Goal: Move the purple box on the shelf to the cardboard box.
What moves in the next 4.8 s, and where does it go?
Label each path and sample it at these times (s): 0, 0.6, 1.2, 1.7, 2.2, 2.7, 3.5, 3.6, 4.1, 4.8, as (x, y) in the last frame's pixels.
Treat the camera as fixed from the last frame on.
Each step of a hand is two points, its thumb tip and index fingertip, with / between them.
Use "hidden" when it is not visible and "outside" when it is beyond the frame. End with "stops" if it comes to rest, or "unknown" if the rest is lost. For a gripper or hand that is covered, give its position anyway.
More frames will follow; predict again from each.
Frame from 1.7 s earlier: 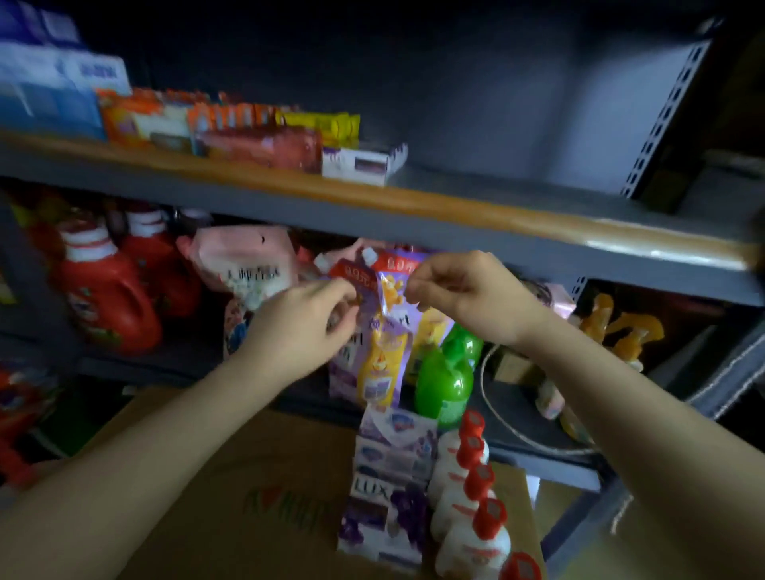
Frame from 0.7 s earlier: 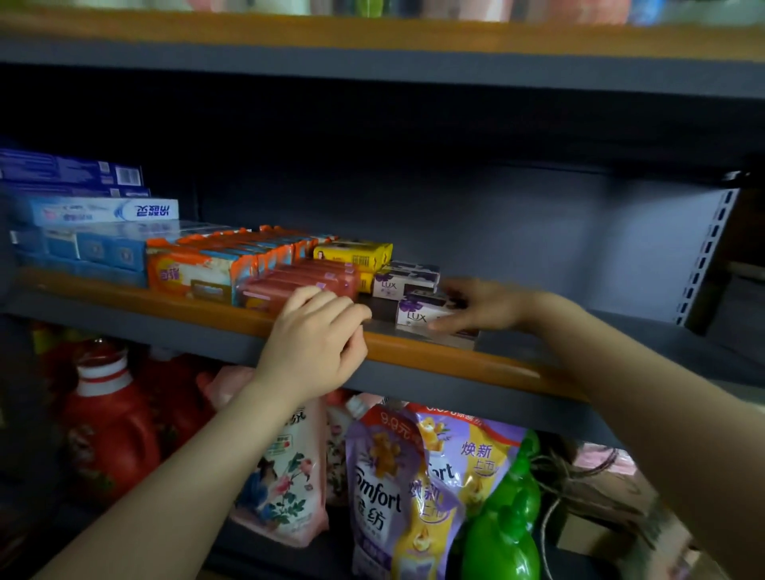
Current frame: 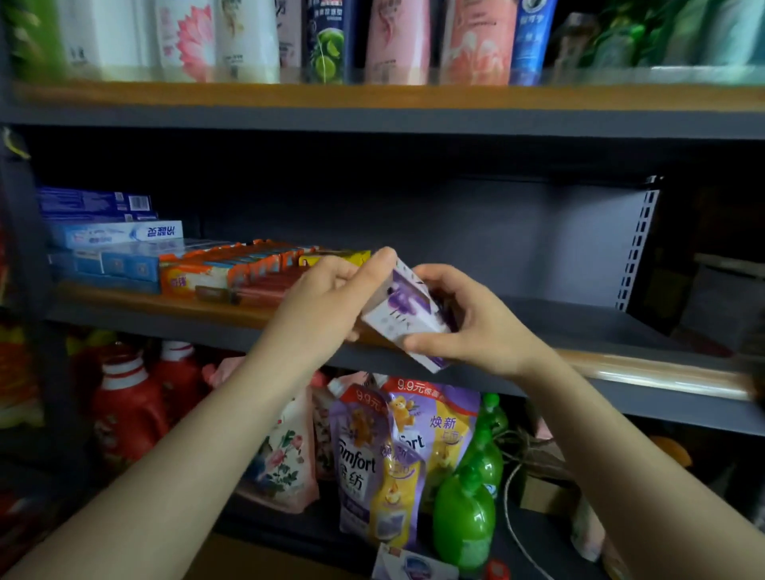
purple and white LUX soap box: (406, 311) (448, 392) (444, 446) outside outside outside stops
purple and white LUX soap box: (379, 286) (379, 286) (379, 286) (379, 286) (379, 286) (379, 286) (380, 287) (381, 290) (406, 308) (419, 394)
left hand: (400, 245)/(376, 274) (408, 381)/(428, 377) (380, 435)/(399, 413) outside outside outside/(382, 538) (341, 290)/(341, 298) (340, 291)/(342, 300) (338, 295)/(341, 302) (439, 406)/(406, 377)
right hand: (398, 348)/(401, 281) (475, 422)/(475, 330) (484, 450)/(486, 422) (453, 494)/(449, 491) (439, 537)/(438, 536) (433, 477)/(429, 478) (380, 292)/(380, 281) (383, 295)/(382, 285) (389, 317)/(397, 305) (404, 433)/(423, 344)

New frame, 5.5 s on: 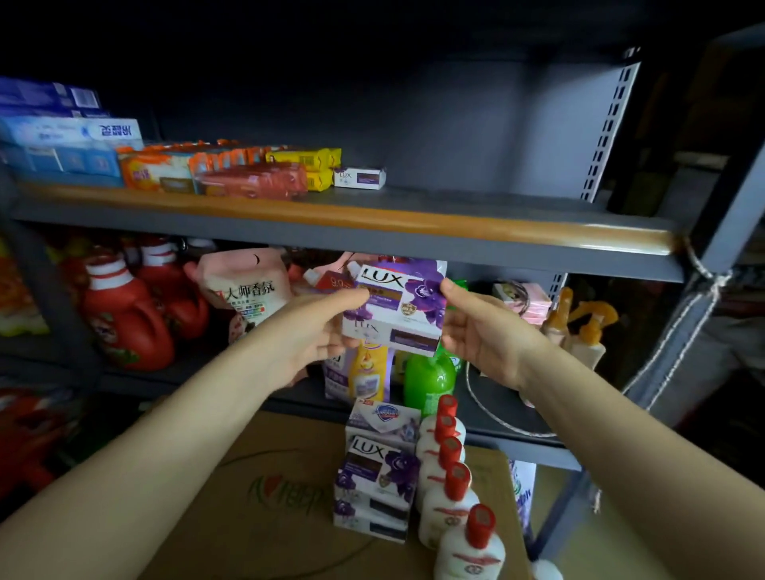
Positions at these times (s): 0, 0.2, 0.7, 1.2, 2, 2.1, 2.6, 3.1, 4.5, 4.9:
purple and white LUX soap box: (397, 306) (387, 326) (379, 353) (358, 370) (379, 444) (379, 453) stops
purple and white LUX soap box: (360, 178) (360, 178) (360, 178) (360, 178) (360, 178) (360, 178) (360, 178) (361, 178) (345, 159) (388, 236)
left hand: (374, 300)/(374, 307) (368, 358)/(362, 316) (364, 382)/(355, 338) (342, 379)/(369, 389) (370, 427)/(368, 410) (365, 393)/(365, 370) (309, 170)/(301, 176) (296, 172)/(297, 193) (336, 169)/(319, 105) (372, 203)/(364, 198)
right hand: (440, 286)/(424, 300) (421, 336)/(427, 296) (406, 356)/(409, 316) (433, 330)/(430, 340) (409, 343)/(406, 349) (407, 320)/(404, 326) (381, 153)/(381, 163) (361, 182)/(365, 159) (341, 206)/(339, 156) (375, 278)/(388, 203)

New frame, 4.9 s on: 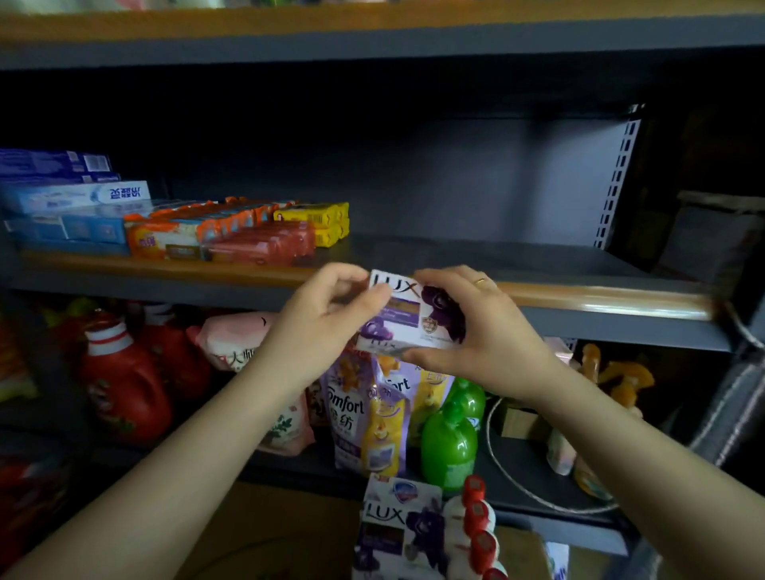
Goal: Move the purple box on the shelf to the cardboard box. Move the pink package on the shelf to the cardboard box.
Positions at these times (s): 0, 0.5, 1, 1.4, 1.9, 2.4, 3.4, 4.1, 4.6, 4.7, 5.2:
purple and white LUX soap box: (409, 313) (431, 411) (410, 491) (392, 516) (402, 518) stops
pink wrapped soap bar: (241, 252) (241, 252) (241, 252) (241, 252) (241, 252) (234, 250) (305, 247) (244, 363) (264, 427) (273, 433) (320, 514)
left hand: (392, 282)/(382, 275) (395, 371)/(408, 360) (383, 454)/(388, 442) (372, 465)/(371, 473) (301, 369)/(292, 339) (203, 328)/(197, 273) (212, 307)/(205, 261) (218, 354)/(225, 319) (261, 421)/(283, 436) (255, 426)/(276, 439) (312, 493)/(312, 485)
right hand: (396, 360)/(406, 276) (480, 393)/(467, 346) (433, 463)/(427, 446) (434, 468)/(426, 466) (373, 364)/(370, 373) (208, 233)/(219, 231) (287, 235)/(315, 234) (233, 367)/(254, 355) (268, 395)/(267, 411) (291, 408)/(289, 422) (341, 437)/(336, 448)

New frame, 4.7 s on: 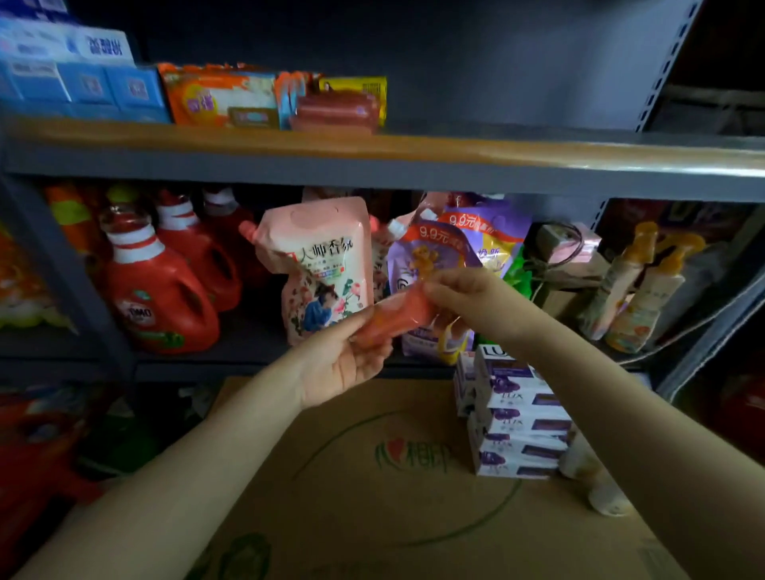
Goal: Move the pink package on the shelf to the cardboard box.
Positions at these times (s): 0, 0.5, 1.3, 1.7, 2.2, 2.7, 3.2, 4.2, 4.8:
pink wrapped soap bar: (394, 316) (410, 392) (424, 391) stops
pink wrapped soap bar: (332, 122) (332, 122) (330, 123) (411, 138) (414, 120) (399, 158) (413, 250) (394, 407) (416, 427)
left hand: (377, 311)/(391, 323) (404, 375)/(391, 371) (275, 210)/(262, 150) (293, 188)/(270, 150) (319, 193)/(302, 159) (404, 164)/(395, 114) (388, 235)/(390, 228) (381, 394)/(382, 384) (381, 339)/(370, 320)
right hand: (423, 287)/(418, 301) (461, 313)/(452, 325) (338, 90)/(330, 79) (389, 106)/(396, 116) (389, 127)/(401, 98) (385, 191)/(397, 128) (434, 255)/(436, 230) (441, 328)/(434, 327) (419, 273)/(411, 275)

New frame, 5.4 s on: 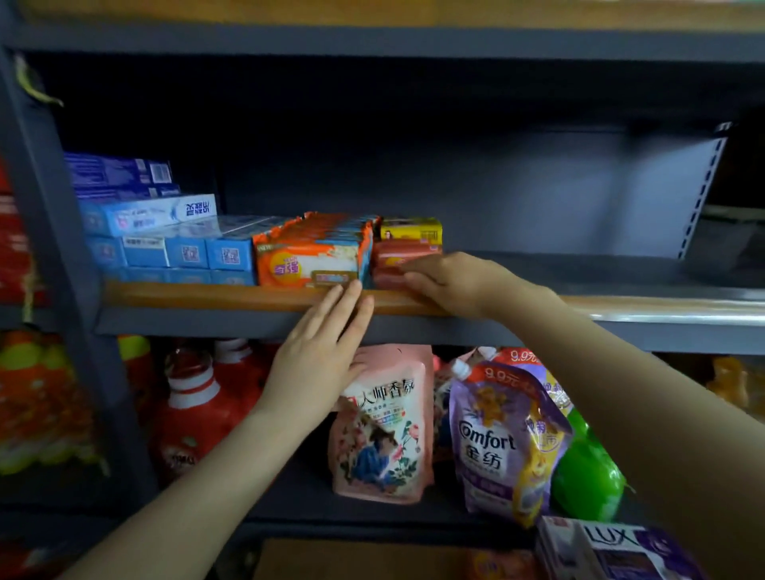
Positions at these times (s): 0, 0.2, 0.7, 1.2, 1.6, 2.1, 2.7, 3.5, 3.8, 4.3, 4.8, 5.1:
pink wrapped soap bar: (404, 277) (441, 281) (450, 228) (481, 425) (489, 465) (498, 494) outside outside (507, 576) stops
pink wrapped soap bar: (404, 254) (404, 254) (404, 254) (404, 254) (404, 254) (404, 254) (404, 254) (404, 254) (404, 254) (405, 258) (426, 236) (477, 334)
left hand: (353, 382)/(358, 306) (364, 383)/(360, 305) (367, 386)/(360, 304) (478, 420)/(490, 371) (468, 463)/(455, 425) (466, 473)/(485, 495) (473, 570)/(464, 564) (487, 543)/(471, 529) (439, 427)/(426, 384) (386, 340)/(374, 293) (394, 338)/(376, 294) (465, 374)/(439, 295)
right hand: (403, 274)/(396, 274) (430, 256)/(431, 265) (446, 266)/(440, 208) (479, 455)/(455, 412) (532, 477)/(503, 434) (533, 469)/(507, 435) (534, 500)/(528, 503) (533, 495)/(522, 492) (500, 401)/(492, 405) (414, 250)/(405, 227) (434, 262)/(426, 223) (473, 382)/(467, 324)

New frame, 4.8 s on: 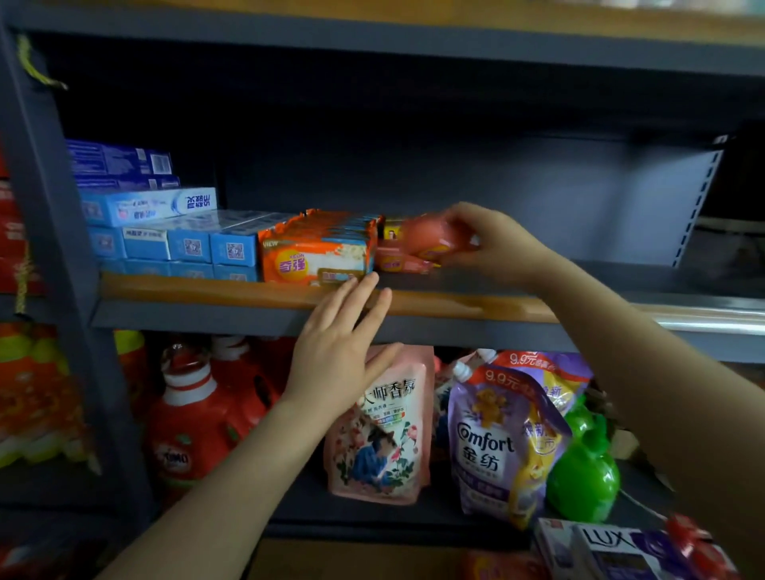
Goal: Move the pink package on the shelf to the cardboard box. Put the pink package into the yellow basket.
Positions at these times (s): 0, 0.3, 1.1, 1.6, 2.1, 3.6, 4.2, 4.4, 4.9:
pink wrapped soap bar: (433, 237) (493, 338) (534, 548) (545, 556) outside hidden outside outside outside
left hand: (400, 338)/(382, 293) (481, 376)/(454, 295) (531, 568)/(537, 522) outside unknown
right hand: (441, 263)/(434, 223) (486, 384)/(481, 326) (514, 578)/(500, 489) outside outside unknown

